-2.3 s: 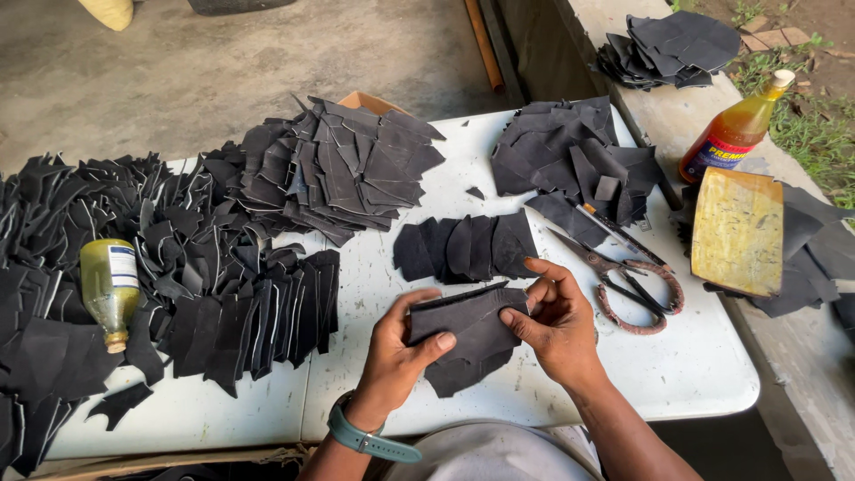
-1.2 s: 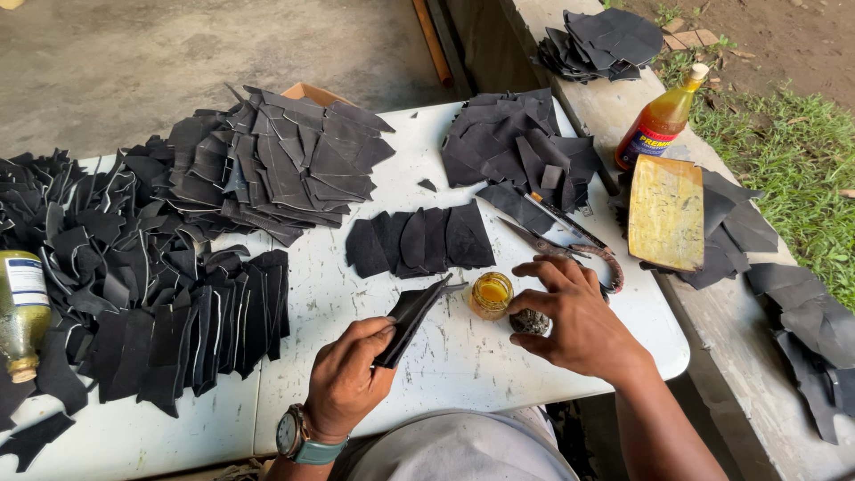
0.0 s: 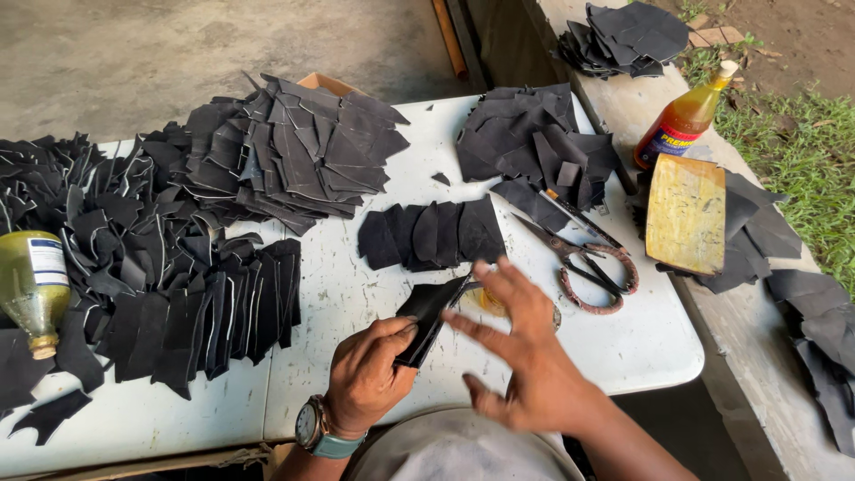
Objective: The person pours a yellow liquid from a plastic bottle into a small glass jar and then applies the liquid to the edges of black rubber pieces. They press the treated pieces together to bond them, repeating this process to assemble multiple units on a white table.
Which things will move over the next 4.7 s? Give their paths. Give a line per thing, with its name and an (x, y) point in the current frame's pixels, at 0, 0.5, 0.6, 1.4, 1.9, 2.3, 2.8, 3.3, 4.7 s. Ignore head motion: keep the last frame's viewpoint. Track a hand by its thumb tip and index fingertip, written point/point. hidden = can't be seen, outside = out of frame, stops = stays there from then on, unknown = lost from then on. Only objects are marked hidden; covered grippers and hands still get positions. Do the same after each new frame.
stack of black rubber pieces: (427, 318) (410, 309) (414, 312) (421, 314) (422, 316) (424, 315) stops
right hand: (478, 378)/(451, 318) (519, 331)/(510, 286) (508, 325)/(502, 281) (527, 371)/(510, 297) (496, 366)/(481, 291) (477, 369)/(462, 299) (474, 360)/(470, 291) (454, 390)/(434, 342) (518, 316)/(510, 287)

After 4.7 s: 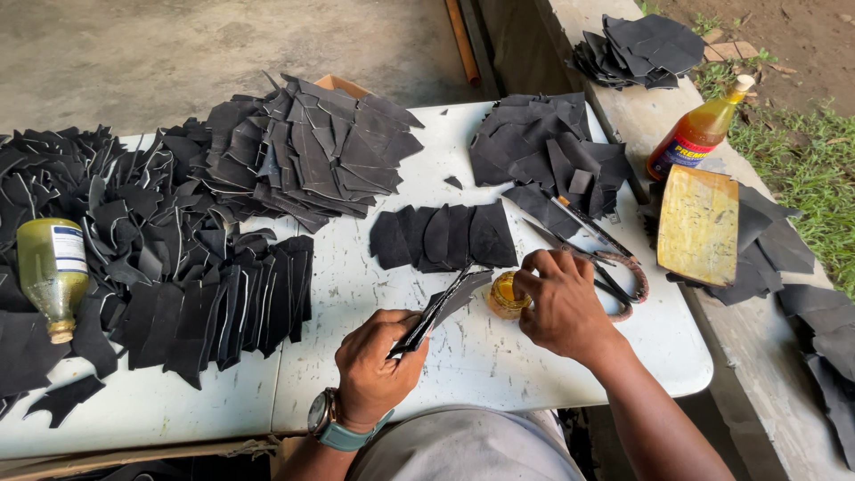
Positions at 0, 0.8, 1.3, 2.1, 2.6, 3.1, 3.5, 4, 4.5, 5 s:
left hand: (426, 326)/(410, 327) (427, 328)/(412, 329) (414, 323)/(411, 301) (418, 332)/(407, 324) (419, 329)/(409, 324) (426, 333)/(416, 328) (419, 340)/(418, 326) (421, 340)/(420, 326) (417, 335)/(419, 327) (412, 338)/(415, 326)
right hand: (524, 315)/(517, 286) (454, 379)/(428, 340) (503, 325)/(503, 283) (511, 356)/(504, 317) (508, 352)/(499, 318) (455, 400)/(436, 342) (452, 386)/(440, 326) (461, 375)/(448, 316) (493, 325)/(489, 269) (502, 331)/(497, 276)

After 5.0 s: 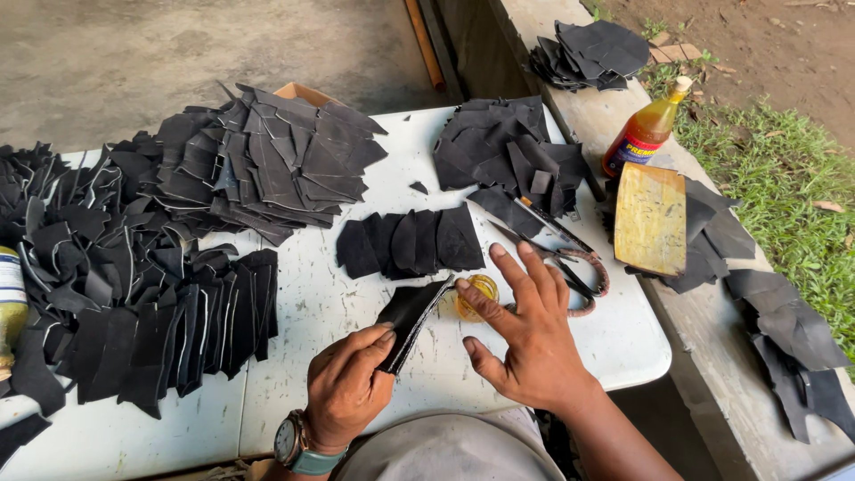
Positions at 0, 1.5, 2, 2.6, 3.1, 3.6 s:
stack of black rubber pieces: (409, 319) (406, 320) (404, 320) (383, 312) (325, 302) (361, 261)
left hand: (382, 349)/(384, 338) (387, 346)/(384, 341) (386, 348)/(383, 340) (361, 313)/(341, 331) (311, 290)/(300, 273) (372, 229)/(380, 214)
right hand: (472, 338)/(466, 283) (431, 412)/(417, 351) (434, 394)/(426, 336) (510, 325)/(540, 264) (523, 312)/(566, 251) (532, 308)/(575, 247)

